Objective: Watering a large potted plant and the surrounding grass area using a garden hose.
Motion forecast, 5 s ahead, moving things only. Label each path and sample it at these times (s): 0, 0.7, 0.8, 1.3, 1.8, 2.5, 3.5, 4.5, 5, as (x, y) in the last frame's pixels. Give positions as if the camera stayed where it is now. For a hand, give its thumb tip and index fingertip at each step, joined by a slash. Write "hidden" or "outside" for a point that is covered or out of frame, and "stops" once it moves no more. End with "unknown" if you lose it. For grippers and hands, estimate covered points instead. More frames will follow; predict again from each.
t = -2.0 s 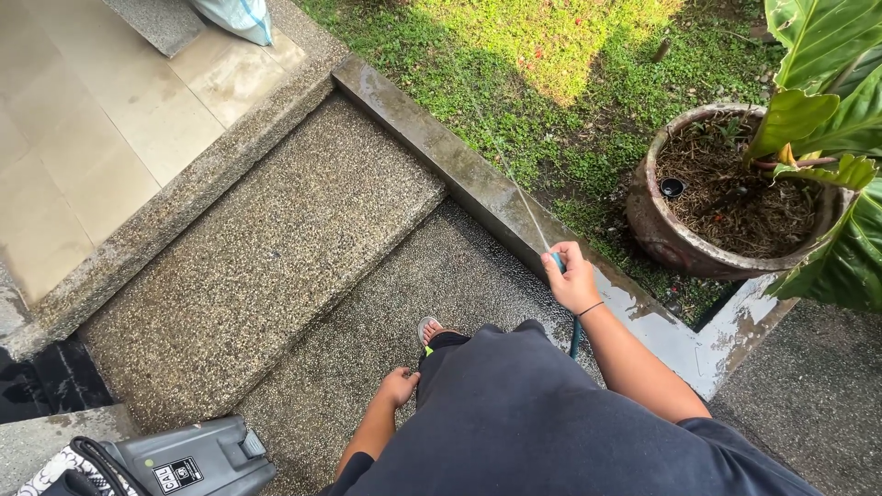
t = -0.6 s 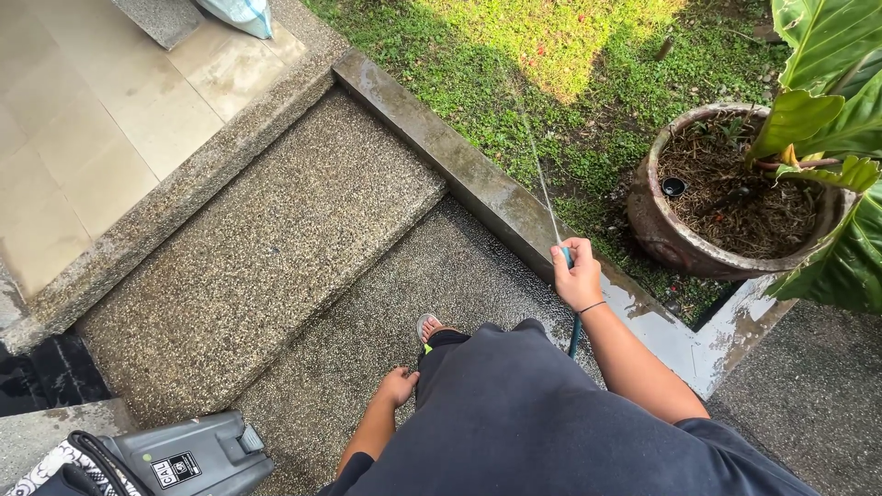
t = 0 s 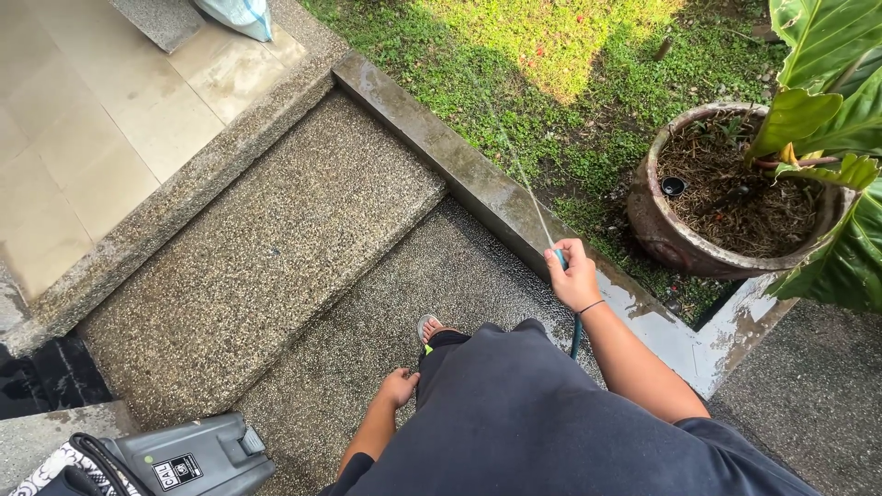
right hand: (546, 252)/(557, 248) (547, 253)/(559, 248) (543, 256)/(554, 251) (572, 244)/(579, 242) (569, 249)/(576, 248) (583, 248)/(591, 249) (588, 246)/(596, 248) (576, 248)/(584, 248) (581, 246)/(589, 247)

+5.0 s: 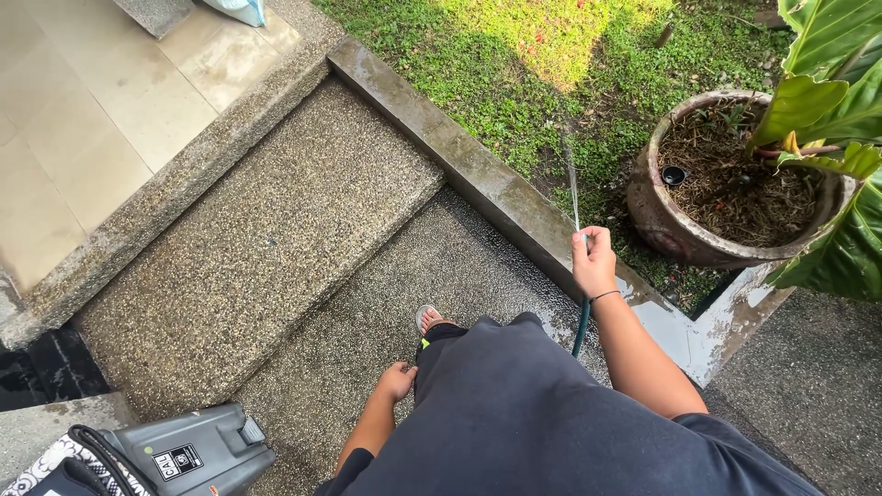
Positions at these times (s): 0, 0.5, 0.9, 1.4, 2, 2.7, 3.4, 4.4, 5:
green garden hose: (586, 313) (588, 311) (587, 313) (589, 311) (587, 312) (586, 313) (588, 296) (589, 292) (590, 289)
right hand: (574, 234)/(583, 234) (579, 232)/(588, 233) (565, 239)/(571, 237) (573, 236)/(582, 235) (570, 238)/(577, 235) (566, 238)/(574, 235) (568, 217)/(576, 216) (570, 211)/(579, 209) (576, 205)/(587, 204)

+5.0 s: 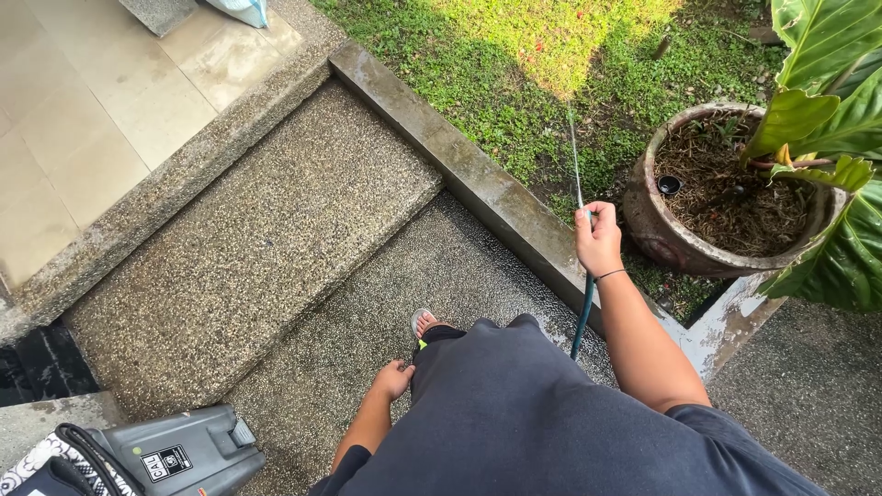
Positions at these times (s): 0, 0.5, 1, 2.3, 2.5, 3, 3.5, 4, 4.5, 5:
green garden hose: (588, 293) (590, 293) (591, 292) (591, 291) (591, 291) (591, 291) (591, 292) (592, 293) (596, 292) (618, 293)
right hand: (577, 210)/(588, 210) (581, 210)/(590, 210) (582, 209)/(591, 210) (579, 211)/(589, 209) (577, 211)/(587, 209) (574, 213)/(583, 211) (574, 214)/(582, 213) (577, 212)/(586, 210) (582, 210)/(591, 208) (624, 198)/(631, 201)

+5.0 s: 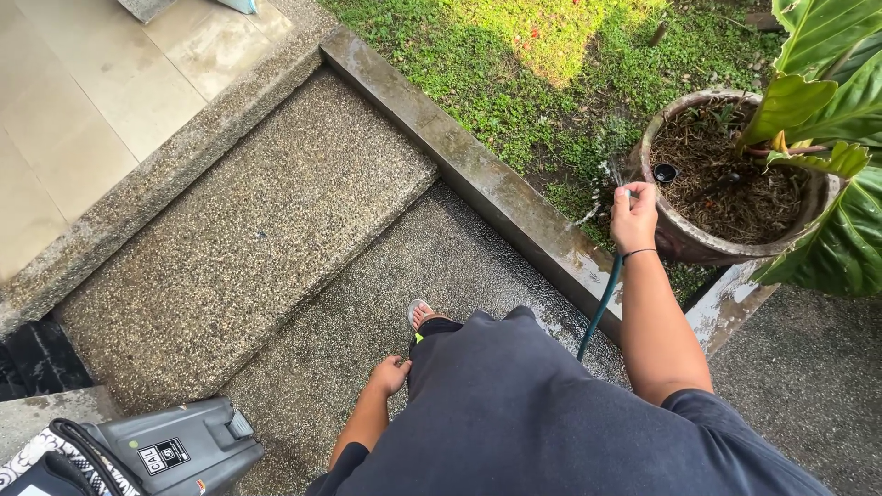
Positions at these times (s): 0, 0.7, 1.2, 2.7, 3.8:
green garden hose: (612, 281) (619, 295) (614, 299) (621, 305) (636, 316)
right hand: (618, 186)/(625, 188) (630, 206)/(637, 209) (614, 216)/(621, 217) (607, 224)/(615, 225) (648, 225)/(657, 229)

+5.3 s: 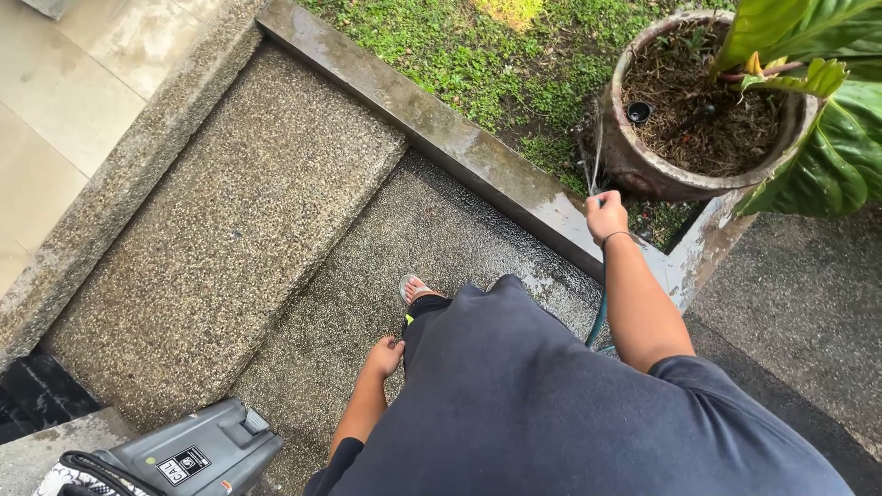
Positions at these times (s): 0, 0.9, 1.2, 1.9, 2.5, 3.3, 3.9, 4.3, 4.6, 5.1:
green garden hose: (602, 310) (590, 361) (570, 333) (600, 357) (567, 344) (558, 304) (563, 272) (565, 273) (561, 273) (551, 280)
left hand: (406, 340)/(394, 336) (399, 340)/(387, 334) (397, 342)/(386, 336) (397, 339)/(384, 335) (395, 342)/(382, 334) (387, 346)/(376, 342) (384, 345)/(376, 343) (385, 339)/(379, 339) (380, 330)/(375, 327) (370, 312)/(364, 309)
right hand: (588, 197)/(596, 201) (578, 223)/(584, 224) (548, 210)/(559, 209) (648, 266)/(655, 271) (552, 213)/(558, 217) (544, 193)/(550, 194) (570, 169)/(579, 172) (567, 170)/(575, 174) (566, 172)/(575, 175) (556, 172)/(567, 175)

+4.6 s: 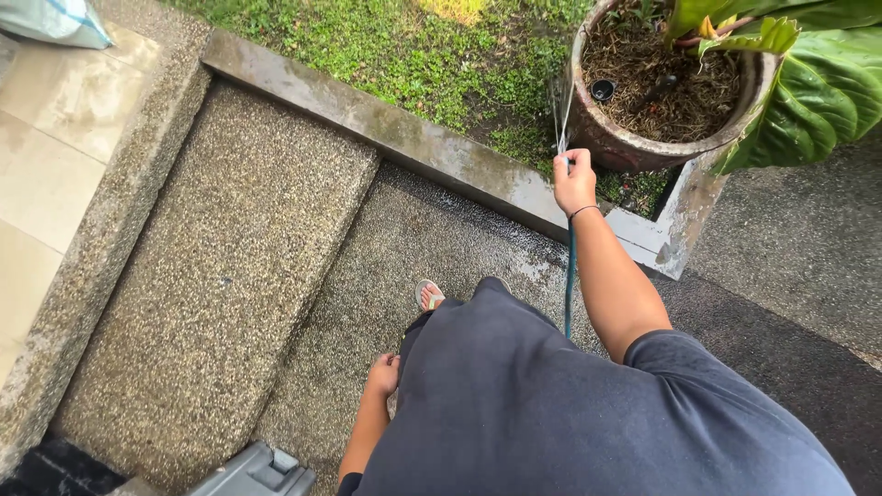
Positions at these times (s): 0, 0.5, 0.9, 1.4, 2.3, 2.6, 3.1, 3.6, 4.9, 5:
green garden hose: (572, 258) (564, 267) (560, 265) (559, 266) (559, 273) (557, 266) stops
left hand: (400, 349)/(393, 346) (387, 334)/(378, 331) stops
right hand: (556, 157)/(565, 158) (547, 159)/(559, 160) (541, 159)/(553, 160) (539, 159)/(550, 160) (537, 161)/(549, 161) (539, 159)/(552, 158) (575, 147)/(586, 150) (527, 164)/(538, 165) (567, 148)/(578, 152) (548, 154)/(562, 154)

